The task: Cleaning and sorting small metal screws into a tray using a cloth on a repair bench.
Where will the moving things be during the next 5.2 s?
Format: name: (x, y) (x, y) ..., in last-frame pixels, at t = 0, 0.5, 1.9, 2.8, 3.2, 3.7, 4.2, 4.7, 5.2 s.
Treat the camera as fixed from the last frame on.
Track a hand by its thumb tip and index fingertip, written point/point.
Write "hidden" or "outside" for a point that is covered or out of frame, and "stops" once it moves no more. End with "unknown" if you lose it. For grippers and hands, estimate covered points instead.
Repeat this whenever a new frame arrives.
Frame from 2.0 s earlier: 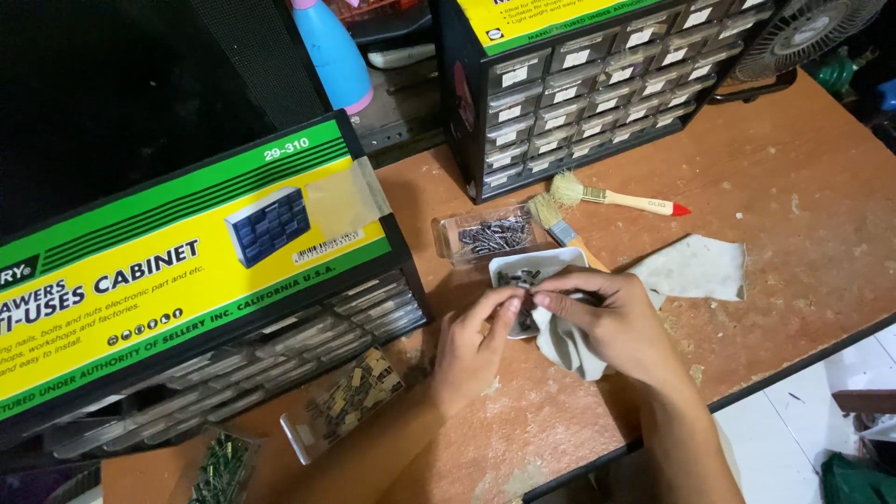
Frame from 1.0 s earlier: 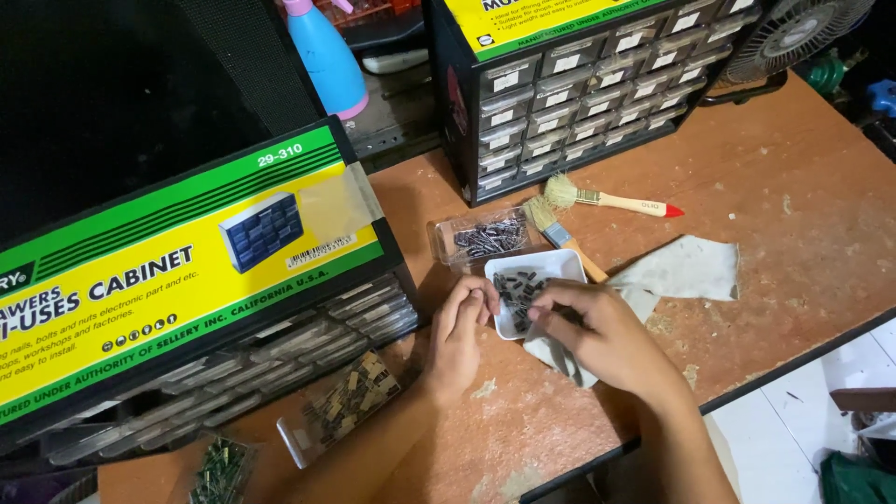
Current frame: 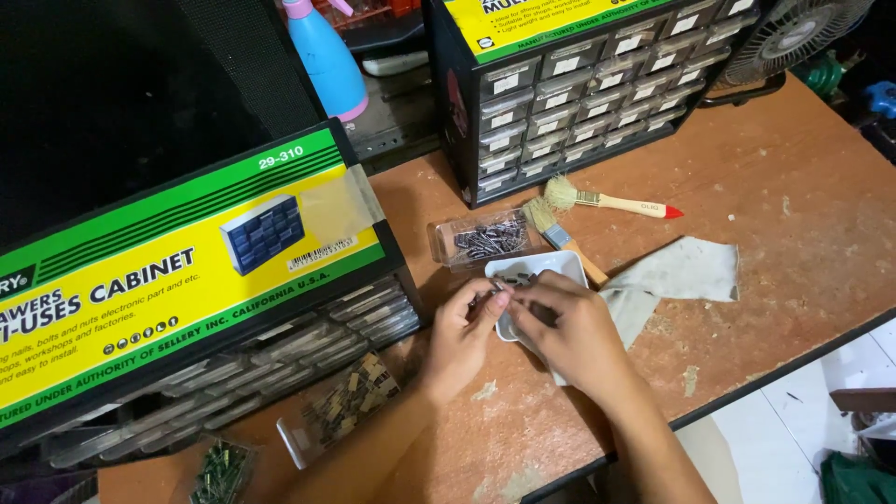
light grey wiping cloth: (554, 364) (554, 322) (559, 332) (542, 331) (542, 319) (545, 318) (546, 313) stops
small dark metal part: (504, 288) (487, 278) (521, 294) (505, 291) (511, 289) stops
left hand: (507, 293)/(514, 291) (485, 288)/(498, 300) (521, 302)/(524, 310) (510, 299)/(516, 305) (513, 300)/(517, 301) (520, 305)/(517, 297) (521, 307)/(517, 296) (510, 294)/(512, 289) (516, 298)/(517, 293)
right hand: (513, 310)/(507, 302) (548, 315)/(530, 283) (532, 298)/(535, 284) (529, 301)/(518, 284) (535, 292)/(531, 264) (528, 295)/(534, 277) (534, 292)/(539, 282) (527, 286)/(527, 274) (538, 289)/(540, 280)

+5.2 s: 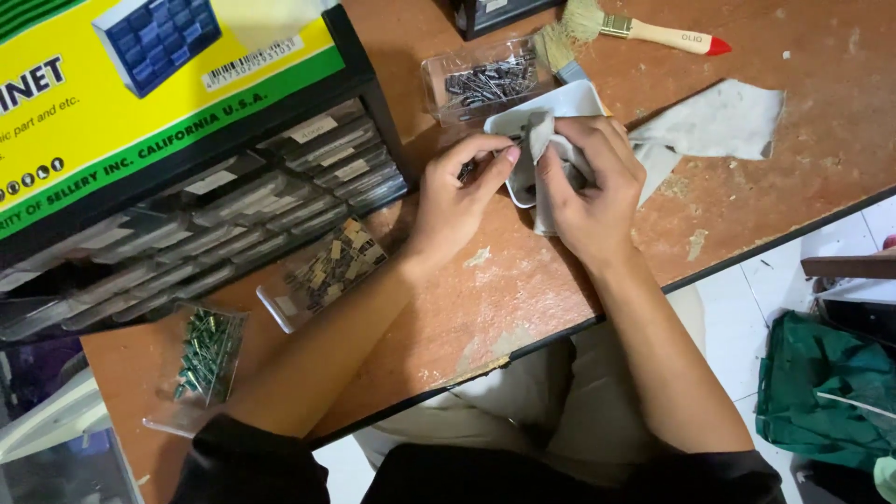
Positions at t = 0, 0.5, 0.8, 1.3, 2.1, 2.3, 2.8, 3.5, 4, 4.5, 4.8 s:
light grey wiping cloth: (547, 165) (543, 163) (544, 163) (547, 167) (553, 170) (553, 183) (559, 187) (552, 203) (552, 201) (570, 185) (617, 162)
small dark metal part: (515, 144) (517, 144) (517, 145) (513, 153) (512, 142) (514, 145) (520, 150) (523, 165) (525, 175) (531, 171) hidden
left hand: (517, 150)/(519, 144) (522, 151)/(521, 144) (520, 152)/(520, 143) (524, 156)/(521, 147) (520, 154)/(515, 148) (528, 167)/(523, 166) (525, 153)/(524, 147) (521, 164)/(506, 145) (525, 182)/(523, 158) (528, 172)/(533, 167) (535, 94)/(517, 95)
right hand: (545, 138)/(548, 127) (534, 134)/(541, 119) (537, 137)/(543, 126) (538, 142)/(545, 134) (532, 148)/(539, 130) (532, 160)/(536, 144) (547, 153)/(544, 139) (541, 178)/(541, 160) (544, 172)/(545, 155) (577, 149)/(573, 132) (666, 116)/(670, 96)

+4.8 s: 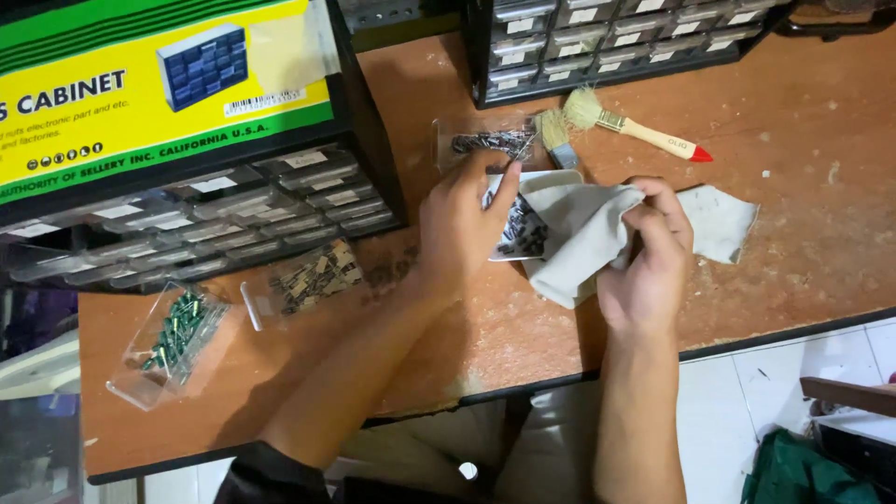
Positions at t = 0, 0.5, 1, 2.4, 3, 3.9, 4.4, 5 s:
light grey wiping cloth: (580, 241) (579, 241) (520, 257) (534, 270) (542, 264) (538, 255) (570, 244) (548, 243)
small dark metal part: hidden hidden (499, 206) (515, 211) (490, 188) (522, 220) (518, 214) (526, 223)
left hand: (517, 169)/(503, 166) (493, 178)/(510, 152) (497, 247)/(519, 188) (504, 215)/(510, 203) (489, 197)/(509, 209) (525, 229)/(524, 229) (522, 222)/(521, 226) (523, 237)/(526, 232)
right hand: (625, 209)/(630, 193) (622, 215)/(625, 195) (509, 234)/(508, 206) (523, 216)/(527, 218) (558, 202)/(548, 202) (536, 220)/(553, 213) (620, 200)/(609, 211) (553, 232)/(552, 209)

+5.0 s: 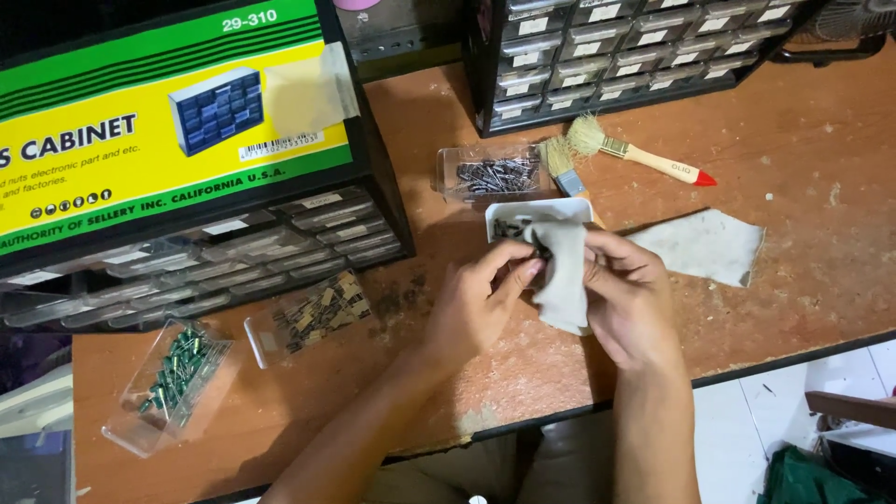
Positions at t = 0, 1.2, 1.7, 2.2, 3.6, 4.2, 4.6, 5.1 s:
light grey wiping cloth: (563, 274) (548, 281) (554, 283) (548, 289) (563, 290) (544, 289) (539, 294) (544, 285)
small dark metal part: (540, 255) (531, 248) (533, 243) (534, 254) (540, 270) (534, 254) (523, 243) (528, 244)
left hand: (538, 270)/(540, 264) (535, 253)/(530, 251) (532, 247)/(528, 246) (538, 261)/(534, 254) (539, 278)/(541, 269) (534, 262)/(534, 251) (526, 244)/(532, 249) (497, 237)/(518, 220)
right hand: (568, 262)/(566, 239) (547, 248)/(545, 236) (558, 247)/(555, 238) (541, 266)/(541, 252) (574, 266)/(563, 250) (544, 276)/(553, 258) (524, 277)/(532, 267) (548, 265)/(548, 252)

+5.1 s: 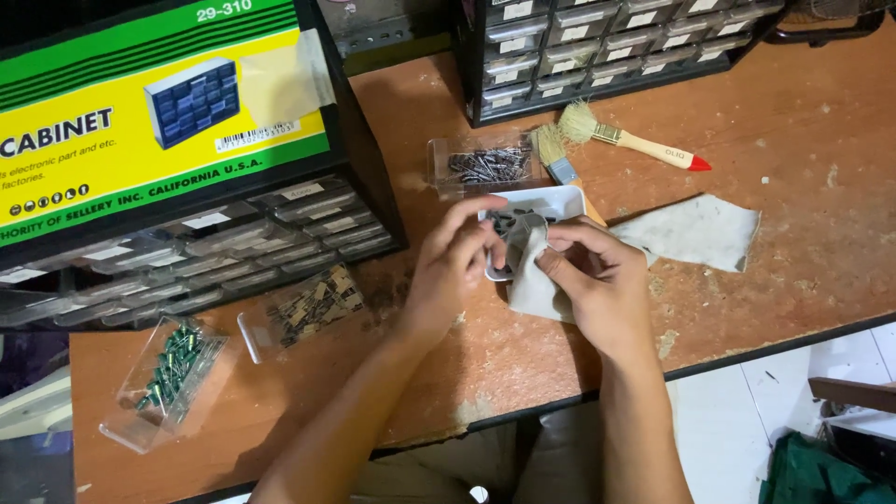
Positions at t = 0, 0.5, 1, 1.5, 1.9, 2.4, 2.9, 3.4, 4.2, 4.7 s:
light grey wiping cloth: (535, 274) (530, 275) (530, 271) (548, 261) (528, 277) (525, 276) (519, 274) (539, 273) (562, 262) (547, 268)
small dark metal part: (517, 233) (522, 233) (518, 233) (514, 230) (511, 227) (507, 223) (508, 217) hidden hidden hidden
left hand: (486, 226)/(507, 209) (526, 239)/(524, 227) (518, 236)/(517, 224) (525, 249)/(526, 237) (514, 239)/(524, 230) (507, 231)/(509, 218) (510, 222)/(511, 214) (529, 244)/(532, 234) (477, 179)/(493, 155) (539, 227)/(542, 212)
right hand: (539, 254)/(539, 240) (529, 242)/(526, 238) (528, 241)/(520, 233) (567, 237)/(571, 225) (527, 243)/(524, 234) (529, 247)/(528, 250) (521, 252)/(517, 250) (539, 239)/(542, 228) (578, 219)/(579, 212) (541, 227)/(547, 208)

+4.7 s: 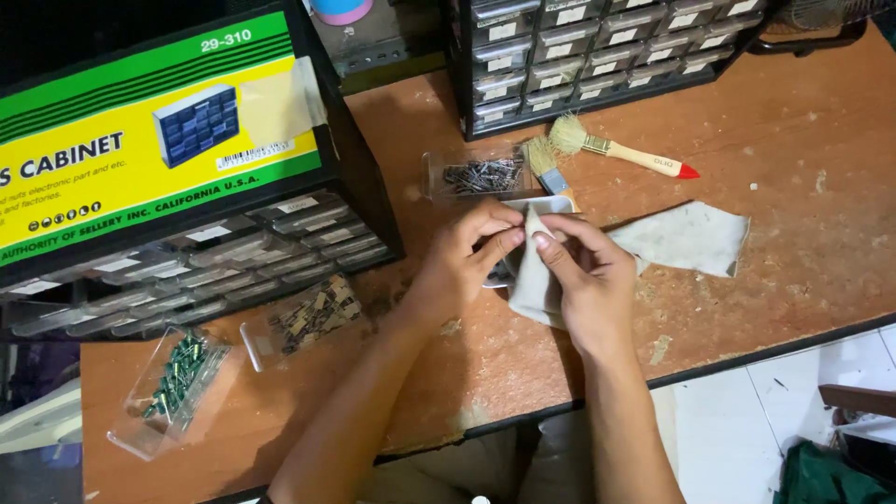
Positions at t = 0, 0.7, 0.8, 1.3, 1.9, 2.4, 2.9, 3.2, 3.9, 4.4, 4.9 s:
small dark metal part: (522, 228) (533, 242) (528, 243) (532, 236) (537, 240) (526, 234) (519, 233) (524, 233) (535, 234) (534, 238) (533, 242)
left hand: (527, 234)/(530, 219) (542, 247)/(530, 228) (535, 253)/(525, 235) (527, 249)/(530, 235) (537, 241)/(540, 225) (529, 239)/(526, 230) (520, 241)/(522, 229) (522, 245)/(524, 234) (531, 236)/(541, 217) (522, 237)/(531, 224) (529, 248)/(537, 232)
right hand: (529, 235)/(535, 216) (541, 254)/(547, 237) (538, 254)/(544, 239) (544, 251)/(547, 235) (559, 249)/(556, 236) (548, 235)/(551, 224) (535, 240)/(542, 227) (536, 244)/(541, 233) (535, 249)/(537, 244) (533, 245)/(541, 243) (555, 244)/(563, 241)

